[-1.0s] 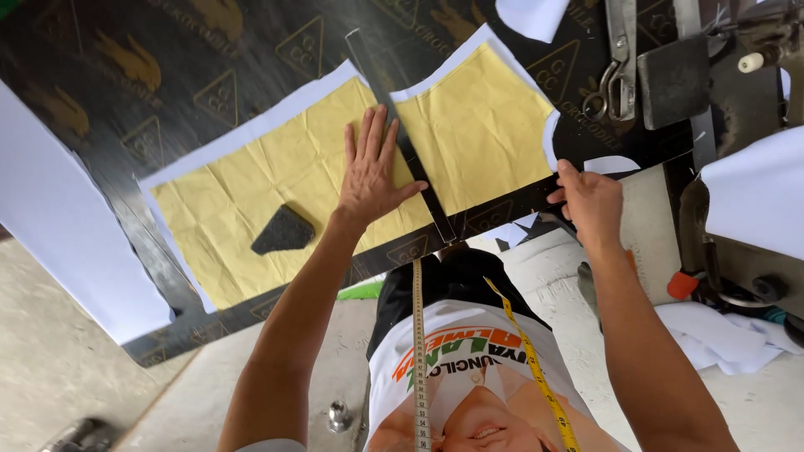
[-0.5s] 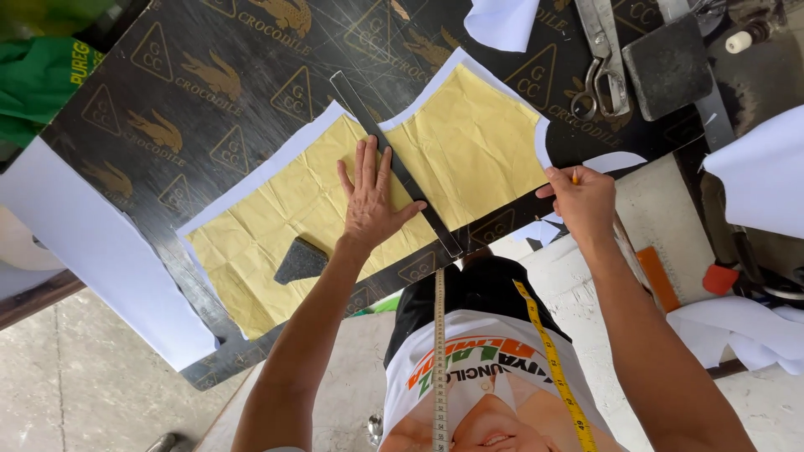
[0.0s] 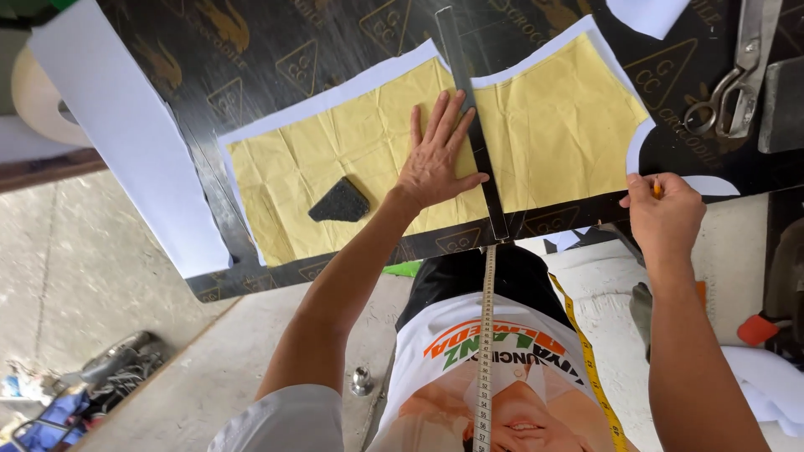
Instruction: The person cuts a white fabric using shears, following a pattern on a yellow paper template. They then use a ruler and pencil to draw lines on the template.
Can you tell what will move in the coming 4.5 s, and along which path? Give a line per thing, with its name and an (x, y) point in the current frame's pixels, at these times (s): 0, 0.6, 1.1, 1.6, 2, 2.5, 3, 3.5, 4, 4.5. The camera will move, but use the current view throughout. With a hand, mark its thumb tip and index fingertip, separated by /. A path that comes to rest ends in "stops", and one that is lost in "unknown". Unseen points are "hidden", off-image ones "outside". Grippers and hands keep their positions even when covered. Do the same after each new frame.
yellow paper template: (427, 157) (408, 160) (398, 165) (374, 166) (355, 168) (355, 168) (355, 168) (355, 168) (359, 168) (418, 169)
white cut fabric piece: (404, 64) (404, 64) (404, 64) (404, 64) (404, 64) (404, 64) (506, 121) (478, 136) (490, 120) (391, 73)
orange pencil: (657, 188) (656, 112) (647, 127) (530, 136) (509, 148) (547, 160) (540, 155) (533, 150) (559, 241) (529, 230)
left hand: (490, 177)/(473, 108) (493, 180)/(472, 105) (493, 183)/(474, 106) (491, 182)/(470, 106) (483, 165)/(477, 110) (502, 151)/(510, 126) (455, 179)/(457, 168) (454, 177)/(453, 176) (467, 183)/(465, 186) (496, 222)/(481, 188)
right hand: (636, 177)/(635, 191) (630, 112)/(647, 101) (628, 126)/(623, 138) (545, 150)/(528, 133) (515, 148)/(503, 143) (561, 167)/(554, 160) (490, 204)/(498, 205) (515, 147)/(513, 140) (568, 256)/(568, 245) (512, 238)/(512, 251)

